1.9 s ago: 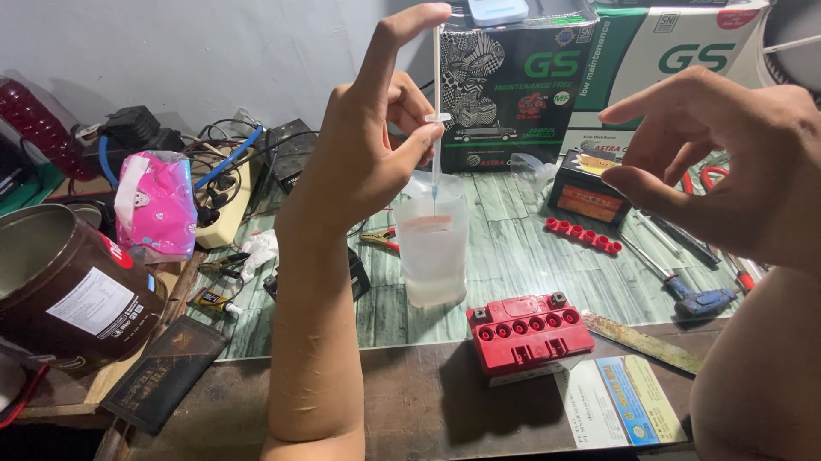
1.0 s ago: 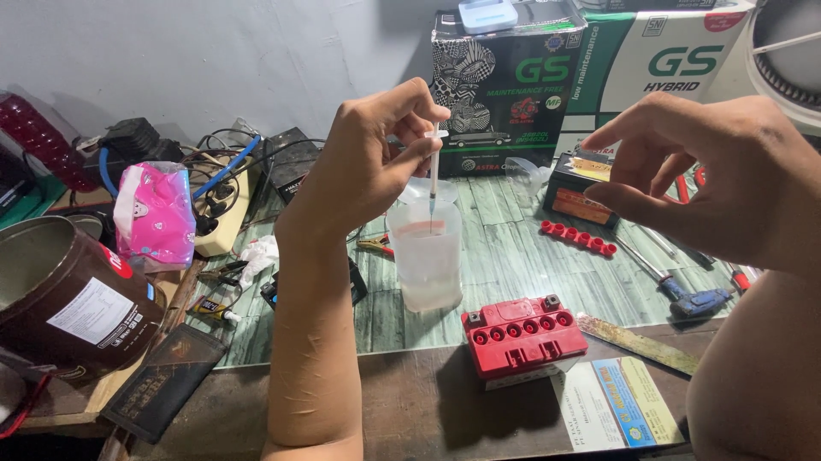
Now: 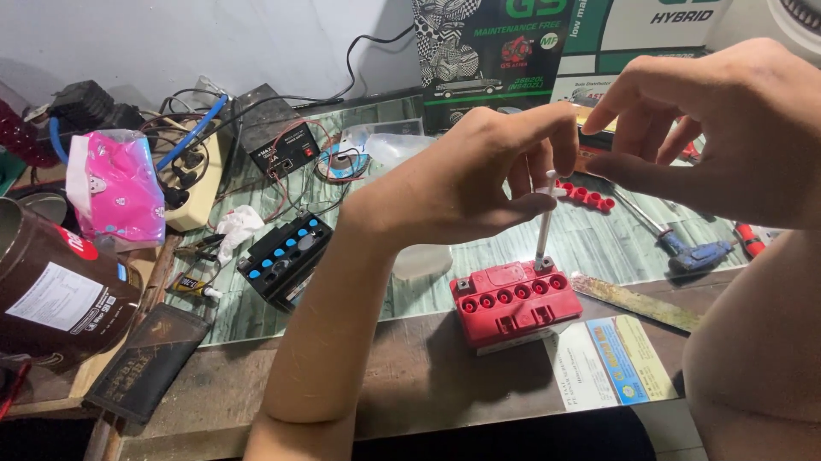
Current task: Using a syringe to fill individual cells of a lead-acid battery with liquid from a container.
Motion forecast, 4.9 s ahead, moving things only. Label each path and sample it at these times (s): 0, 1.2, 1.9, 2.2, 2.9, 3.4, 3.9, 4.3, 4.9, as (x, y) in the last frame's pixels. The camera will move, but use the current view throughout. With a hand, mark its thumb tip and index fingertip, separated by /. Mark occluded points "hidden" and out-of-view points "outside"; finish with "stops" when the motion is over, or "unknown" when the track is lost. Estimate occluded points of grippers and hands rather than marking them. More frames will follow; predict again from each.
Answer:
thin clear plastic syringe: (545, 224) (583, 251) (567, 239) (564, 249) (567, 247) (569, 253) (565, 250) (571, 245) (570, 237)
left hand: (558, 202)/(570, 169) (601, 249)/(598, 216) (597, 294)/(597, 213) (580, 262)/(579, 226) (574, 269)/(565, 256) (564, 269)/(563, 260) (563, 267)/(565, 261) (563, 271)/(567, 262) (567, 275)/(564, 262)
right hand: (588, 171)/(591, 136) (612, 186)/(602, 159) (567, 226)/(586, 224) (557, 224)/(593, 226) (579, 233)/(594, 243) (592, 227)/(598, 220) (590, 210)/(587, 188) (594, 192)/(607, 185) (580, 176)/(593, 167)

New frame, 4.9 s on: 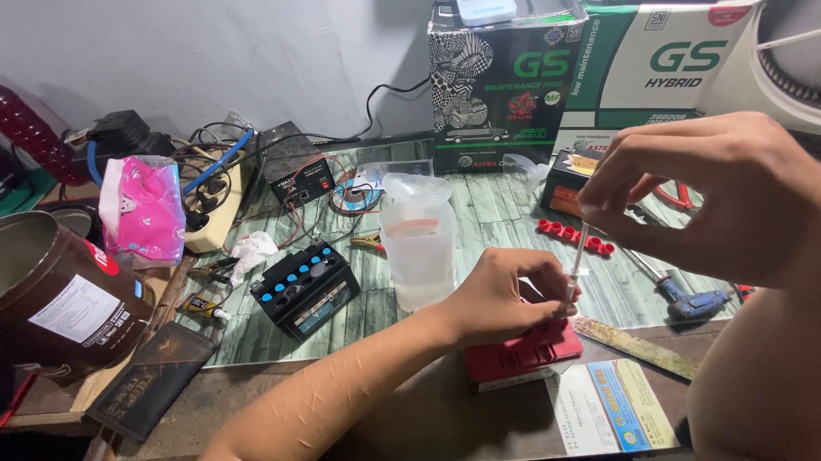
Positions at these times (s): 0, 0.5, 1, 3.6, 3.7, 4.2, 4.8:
thin clear plastic syringe: (573, 275) (546, 226) (579, 144) (564, 123) (587, 144) (569, 261) (553, 288)
left hand: (570, 313)/(568, 300) (571, 274)/(560, 255) (573, 278)/(534, 241) outside (619, 400)/(594, 442) (472, 305)/(451, 331) (483, 314)/(465, 333)
right hand: (583, 219)/(595, 212) (553, 240)/(547, 196) (569, 124)/(612, 69) (565, 91)/(605, 47) (585, 96)/(622, 45) (588, 238)/(598, 207) (529, 281)/(535, 268)

